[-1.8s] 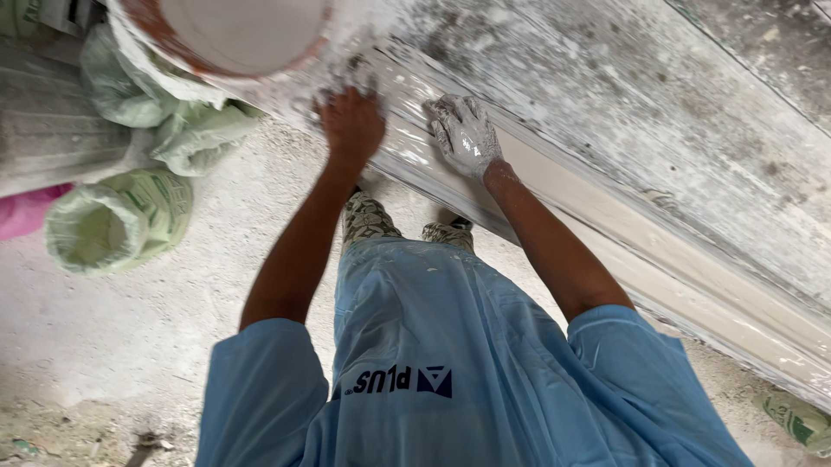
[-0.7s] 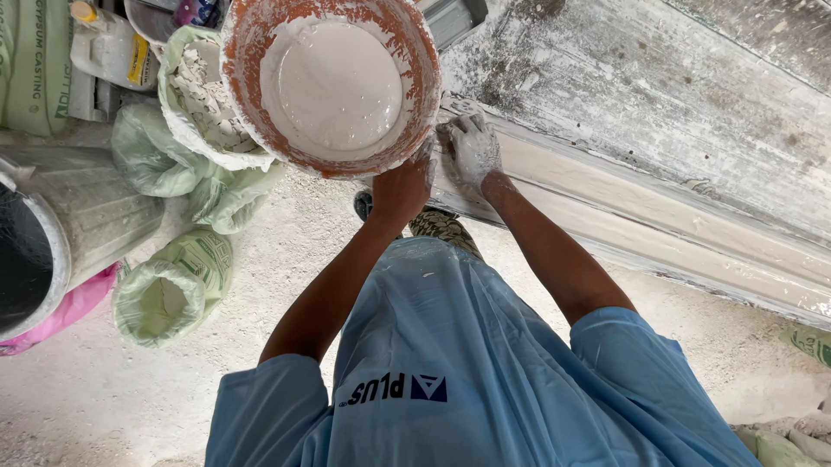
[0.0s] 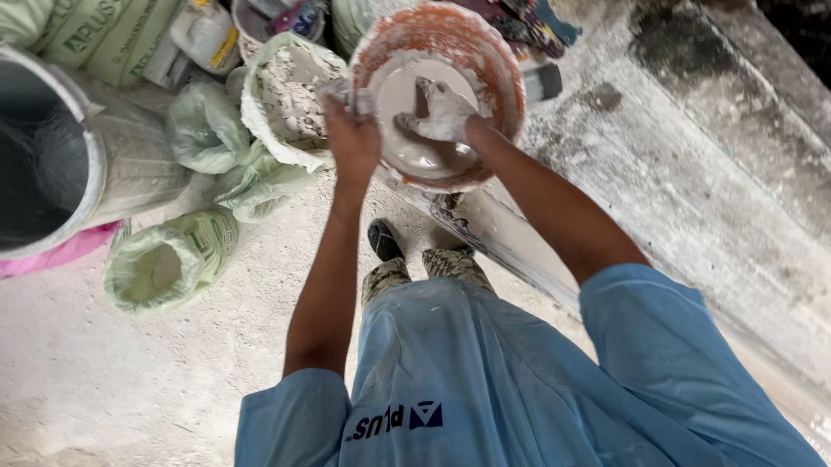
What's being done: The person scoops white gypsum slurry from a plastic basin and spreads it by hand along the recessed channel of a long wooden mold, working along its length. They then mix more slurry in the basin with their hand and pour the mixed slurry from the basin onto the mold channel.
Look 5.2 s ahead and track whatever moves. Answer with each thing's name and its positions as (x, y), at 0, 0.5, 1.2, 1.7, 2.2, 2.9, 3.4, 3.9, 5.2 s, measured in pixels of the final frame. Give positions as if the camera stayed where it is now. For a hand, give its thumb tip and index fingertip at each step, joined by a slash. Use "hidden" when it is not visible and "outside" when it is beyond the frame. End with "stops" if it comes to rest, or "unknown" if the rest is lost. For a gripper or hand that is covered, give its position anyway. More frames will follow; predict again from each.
orange plastic basin: (436, 96) (435, 94) (430, 89) (433, 89) (430, 86) (425, 90) (414, 97) stops
left hand: (365, 111)/(327, 87) (377, 96)/(334, 78) (368, 91)/(328, 71) (378, 93)/(341, 76) (375, 88)/(336, 71) (363, 92)/(336, 73) (349, 101)/(328, 78) (350, 101)/(323, 81) (354, 100)/(332, 85)
right hand: (397, 126)/(430, 108) (412, 139)/(415, 139) (428, 138)/(422, 124) (408, 113)/(417, 114) (423, 136)/(425, 133) (419, 139)/(423, 130) (397, 140)/(400, 132) (385, 140)/(383, 133) (405, 121)/(411, 119)

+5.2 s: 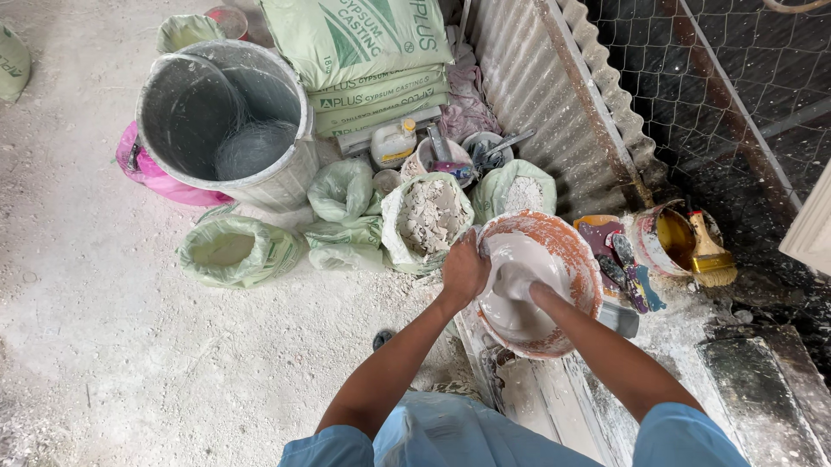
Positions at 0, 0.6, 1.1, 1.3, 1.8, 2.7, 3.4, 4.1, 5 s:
left hand: (482, 254)/(472, 235) (481, 252)/(474, 238) (481, 250)/(473, 236) (481, 254)/(472, 237) (483, 255)/(472, 236) (486, 257)/(473, 235) (483, 268)/(470, 245) (485, 276)/(468, 249) (488, 267)/(471, 243)
right hand: (498, 289)/(502, 290) (487, 293)/(492, 294) (497, 308)/(503, 310) (500, 300)/(506, 302) (497, 321)/(502, 312) (510, 300)/(513, 290) (517, 316)/(519, 307) (505, 304)/(502, 298) (485, 307)/(488, 303)

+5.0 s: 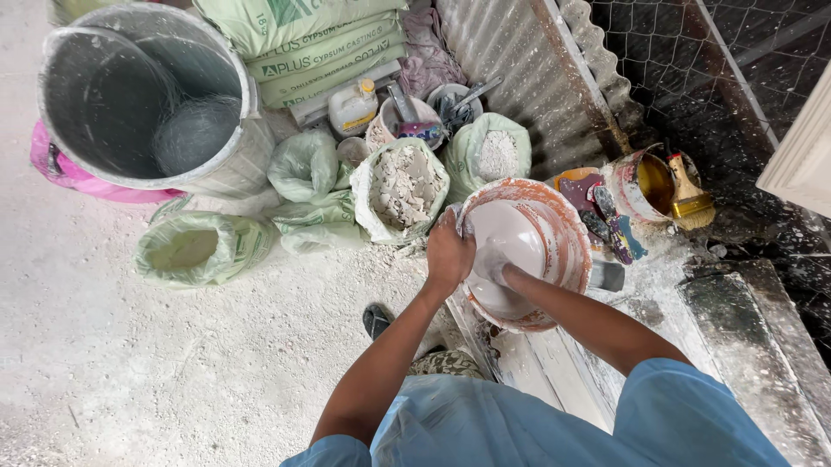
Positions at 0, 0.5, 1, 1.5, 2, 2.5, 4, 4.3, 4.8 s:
right hand: (468, 271)/(470, 266) (484, 246)/(487, 242) (496, 254)/(499, 250) (497, 278)/(500, 274) (487, 288)/(490, 284) (497, 266)/(500, 253) (475, 265)/(477, 257) (487, 259)/(483, 248) (509, 280)/(509, 257)

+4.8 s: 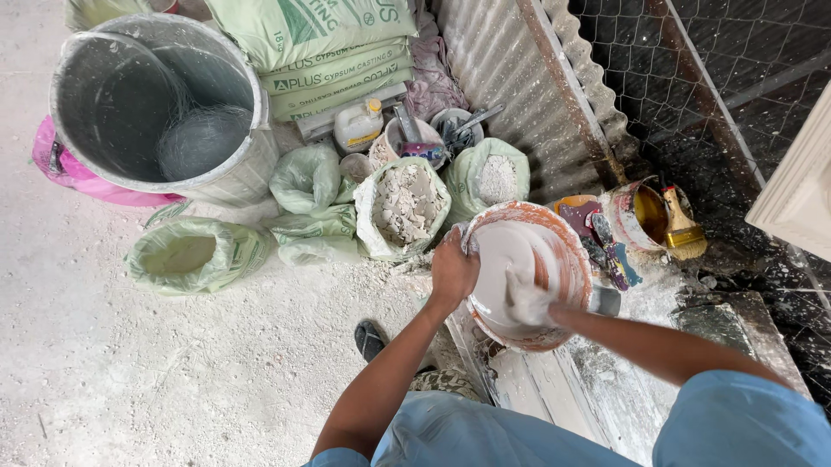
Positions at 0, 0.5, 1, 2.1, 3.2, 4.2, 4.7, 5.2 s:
right hand: (507, 301)/(507, 278) (471, 294)/(472, 298) (466, 282)/(468, 277) (480, 309)/(487, 304) (485, 277)/(487, 273) (478, 283)/(482, 287) (474, 284)/(480, 278) (474, 310)/(479, 304)

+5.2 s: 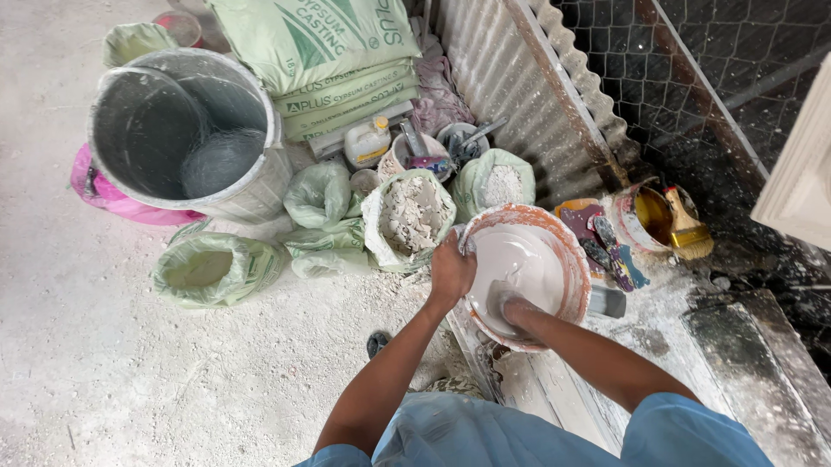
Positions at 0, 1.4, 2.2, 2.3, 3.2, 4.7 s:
right hand: (482, 316)/(487, 311) (498, 321)/(498, 316) (518, 320)/(519, 318) (504, 324)/(504, 325) (512, 266)/(526, 251) (514, 254)/(513, 256)

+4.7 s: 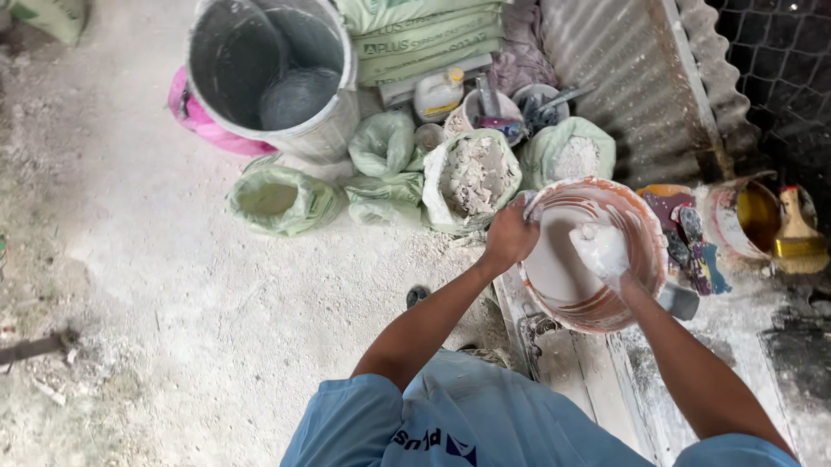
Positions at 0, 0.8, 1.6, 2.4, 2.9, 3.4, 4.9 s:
orange plastic basin: (593, 254) (581, 235) (572, 232) (584, 261) (587, 267) (585, 272) (612, 314)
left hand: (531, 220)/(522, 202) (526, 197)/(515, 171) (519, 193)/(507, 166) (544, 212)/(554, 192) (550, 232)/(557, 211) (547, 245)/(552, 232) (577, 292)/(582, 284)
right hand: (583, 229)/(582, 231) (584, 218)/(595, 231) (648, 240)/(660, 243) (646, 288)/(642, 299) (636, 303)/(630, 303) (628, 301)/(625, 297) (650, 350)/(647, 351)

